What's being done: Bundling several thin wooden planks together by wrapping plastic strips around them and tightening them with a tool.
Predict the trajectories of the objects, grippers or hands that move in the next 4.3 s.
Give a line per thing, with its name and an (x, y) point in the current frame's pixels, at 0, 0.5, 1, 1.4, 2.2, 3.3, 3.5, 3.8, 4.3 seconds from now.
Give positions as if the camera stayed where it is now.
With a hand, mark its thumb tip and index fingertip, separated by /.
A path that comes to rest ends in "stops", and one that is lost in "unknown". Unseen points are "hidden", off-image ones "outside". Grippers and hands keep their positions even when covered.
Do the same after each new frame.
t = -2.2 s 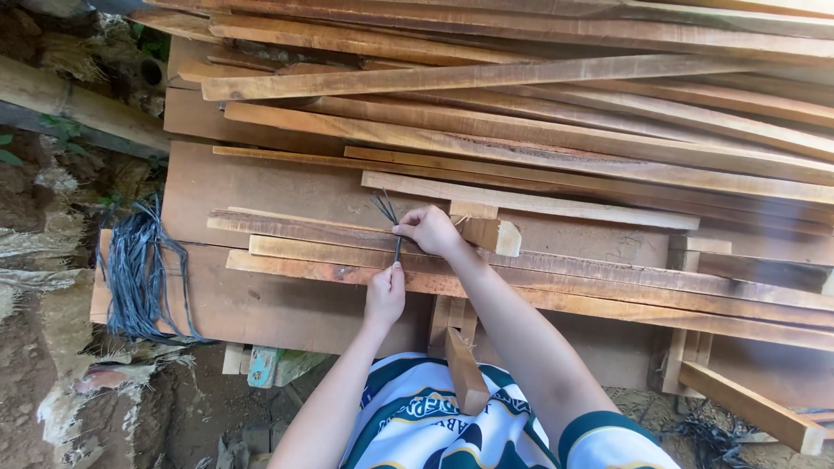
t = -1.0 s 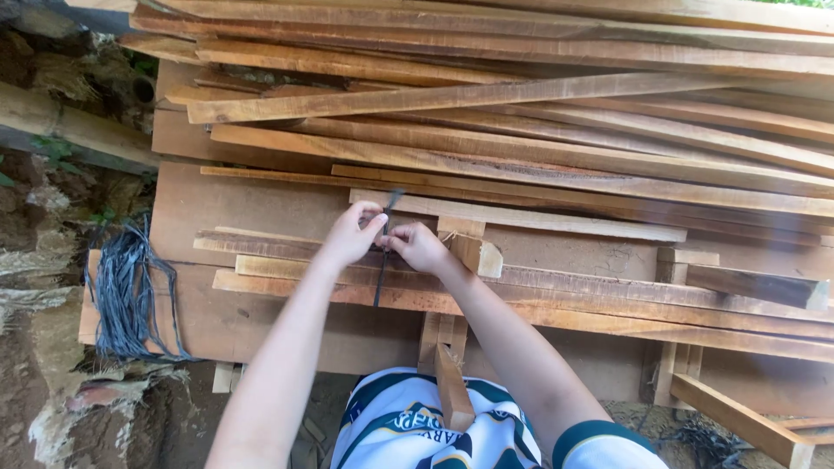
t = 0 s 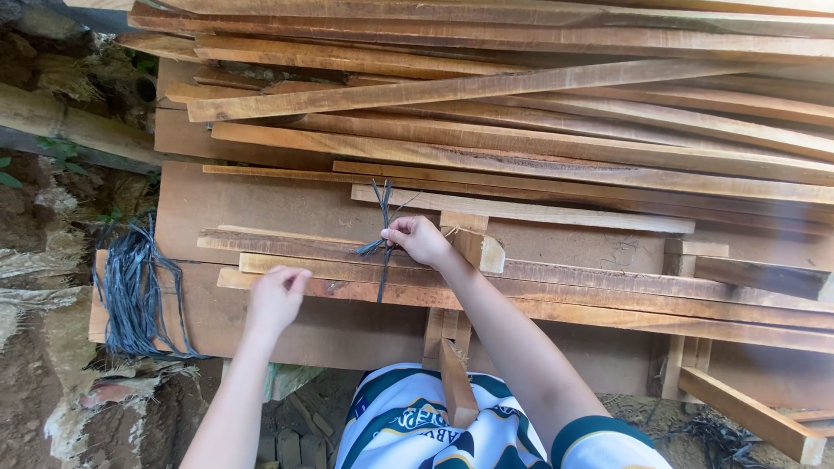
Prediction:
left hand: (304, 276)/(309, 277) (382, 240)/(383, 244) (384, 242)/(384, 240) (383, 242)/(382, 242) (383, 242)/(384, 243) (380, 245)/(384, 246) (368, 231)/(371, 231) (370, 232)/(372, 229) (384, 244)/(376, 244)
right hand: (386, 236)/(385, 240) (390, 232)/(388, 235) (383, 236)/(394, 231) (390, 240)/(381, 237) (398, 243)/(393, 241) (396, 244)/(388, 246) (397, 250)/(394, 252) (403, 247)/(395, 250) (386, 225)/(386, 232)

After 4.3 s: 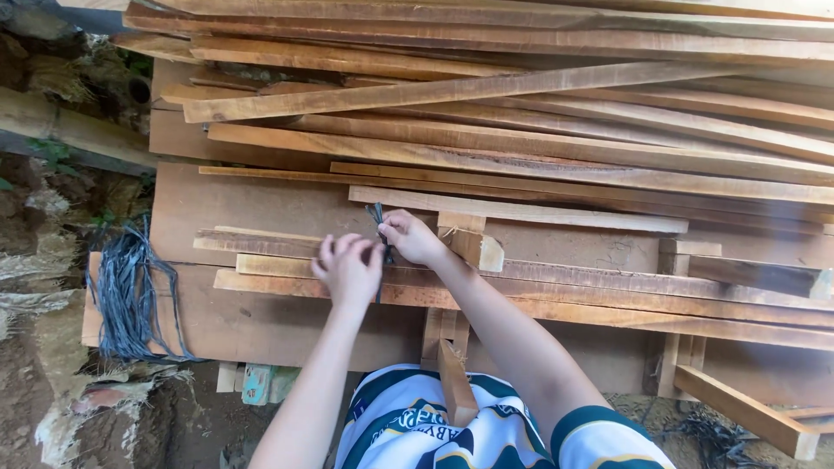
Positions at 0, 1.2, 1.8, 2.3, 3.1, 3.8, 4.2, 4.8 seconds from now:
dark plastic tying strip: (386, 242) (372, 262) stops
dark plastic tying strip: (173, 283) (173, 283) (173, 283) (173, 283) (241, 277) (463, 291) (565, 301) (635, 295)
left hand: (381, 249)/(373, 248) (386, 295)/(374, 239) (379, 292)/(355, 251) (215, 318)/(219, 306) (198, 331)/(201, 318) (340, 309)/(345, 298) (478, 308)/(479, 289) (567, 330)/(575, 254)
right hand: (383, 230)/(384, 236) (413, 299)/(407, 235) (385, 293)/(384, 241) (226, 321)/(225, 305) (258, 278)/(255, 272) (473, 299)/(462, 289) (559, 308)/(551, 300) (616, 295)/(621, 292)

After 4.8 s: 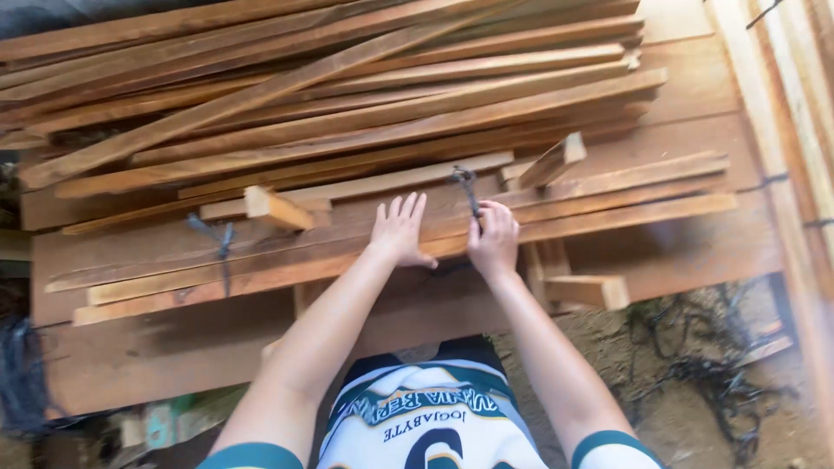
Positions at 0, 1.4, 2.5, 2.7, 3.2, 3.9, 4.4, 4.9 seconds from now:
dark plastic tying strip: (474, 211) (549, 229) (547, 238) (547, 242) (537, 265) (463, 257) (443, 298) (451, 262)
bundle of thin wooden planks: (397, 244) (415, 245) (412, 253) (411, 253) (403, 256) (429, 251) stops
left hand: (434, 266)/(420, 195) (461, 255)/(434, 210) (483, 264)/(468, 211) (462, 270)/(469, 207) (481, 256)/(468, 234) (457, 247)/(469, 256) (392, 257)/(387, 251) (465, 219)/(440, 233)
right hand: (472, 220)/(474, 216) (509, 226)/(495, 255) (494, 222)/(479, 250) (495, 224)/(482, 254) (493, 269)/(489, 280) (463, 287)/(460, 277) (463, 298)/(460, 302) (469, 270)/(478, 266)

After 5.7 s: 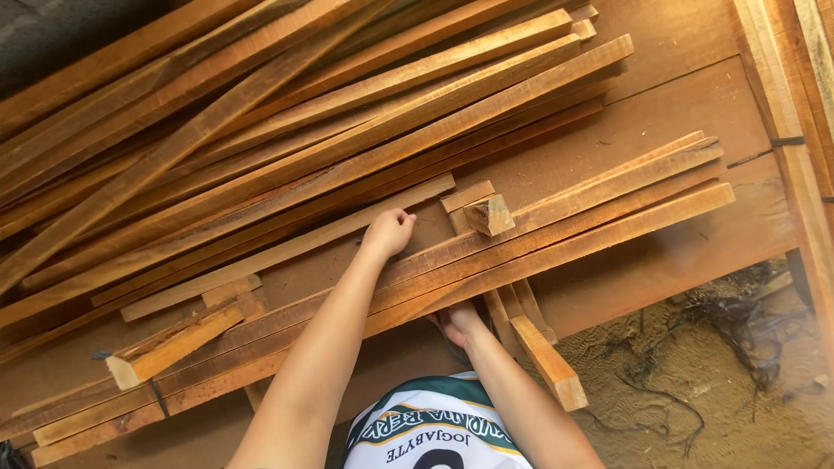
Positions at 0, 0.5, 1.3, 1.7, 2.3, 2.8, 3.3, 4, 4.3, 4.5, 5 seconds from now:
dark plastic tying strip: (407, 218) (454, 331) (413, 214) (425, 255) (400, 235) (409, 225) (419, 214) (420, 254) (416, 261) (402, 234) (401, 235)
left hand: (415, 221)/(412, 230) (432, 235)/(406, 249) (422, 211)/(425, 237) (412, 222)/(418, 234) (390, 210)/(398, 229) (305, 141)/(330, 144) (418, 250)/(424, 247) (411, 243)/(416, 254) (409, 237)/(417, 247) (405, 230)/(415, 240) (410, 242)/(412, 245)
right hand: (451, 288)/(439, 280) (448, 283)/(429, 274) (436, 326)/(437, 344) (412, 205)/(412, 224) (405, 249)/(406, 245) (408, 235)/(413, 248) (417, 217)/(412, 228) (410, 164)/(394, 188) (389, 194)/(437, 170) (405, 267)/(413, 257) (412, 250)/(411, 252)

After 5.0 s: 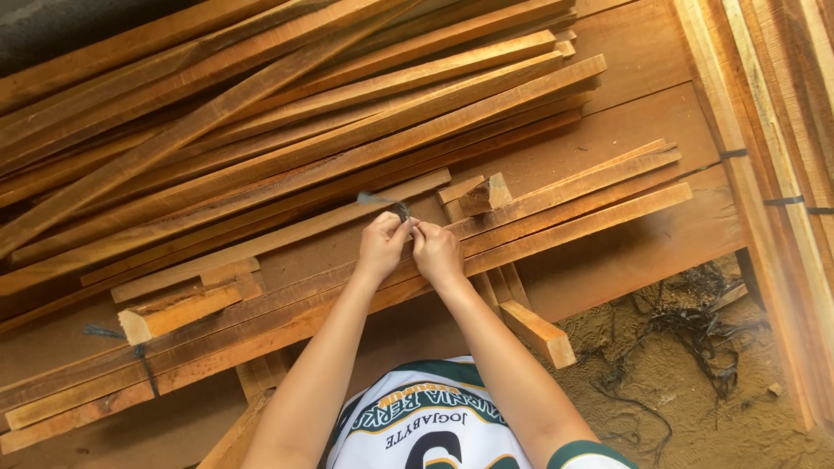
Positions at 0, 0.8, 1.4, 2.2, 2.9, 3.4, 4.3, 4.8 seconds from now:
dark plastic tying strip: (405, 218) (409, 221) (421, 233) (408, 223) (410, 226) (410, 218) (408, 233) (409, 233)
left hand: (414, 223)/(416, 227) (396, 224)/(391, 234) (410, 204)/(417, 219) (406, 224)/(406, 216) (409, 213)/(408, 213) (406, 205)/(409, 211) (404, 197)/(412, 206) (394, 196)/(404, 205)
right hand: (416, 231)/(414, 235) (412, 221)/(413, 240) (421, 212)/(415, 226) (413, 237)/(406, 215) (419, 237)/(411, 229) (415, 222)/(411, 227) (416, 248)/(419, 259) (418, 245)/(421, 254)

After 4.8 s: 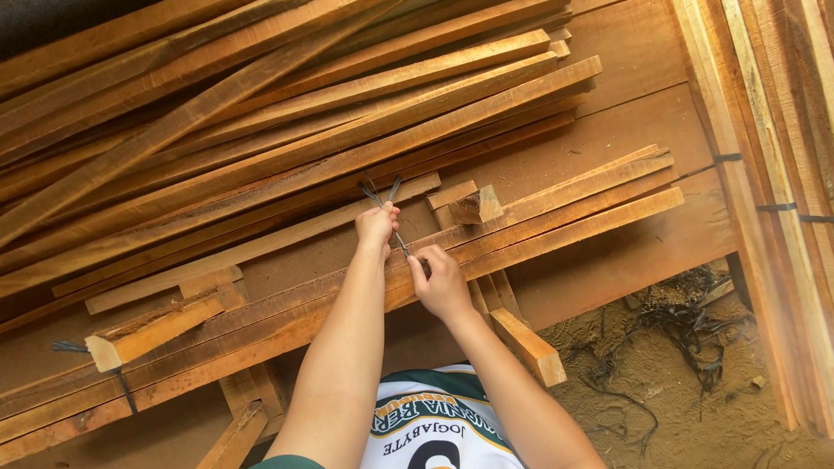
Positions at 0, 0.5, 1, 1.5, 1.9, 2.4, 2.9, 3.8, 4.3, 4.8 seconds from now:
dark plastic tying strip: (401, 244) (404, 247) (405, 243) (404, 245) (406, 244) (408, 241) (409, 241) (403, 228) (407, 220) (409, 231)
left hand: (386, 202)/(397, 211) (387, 202)/(398, 210) (387, 200)/(399, 210) (392, 205)/(402, 213) (392, 199)/(403, 206) (416, 248)/(413, 241) (414, 227)/(418, 235) (399, 209)/(406, 218) (407, 216)/(413, 225) (395, 240)/(407, 231)
right hand: (411, 260)/(414, 269) (397, 276)/(421, 265) (418, 263)/(422, 268) (407, 265)/(418, 281) (409, 266)/(421, 282) (409, 263)/(420, 278) (411, 263)/(422, 279) (414, 244)/(410, 262) (407, 239)/(407, 240) (405, 233)/(408, 249)

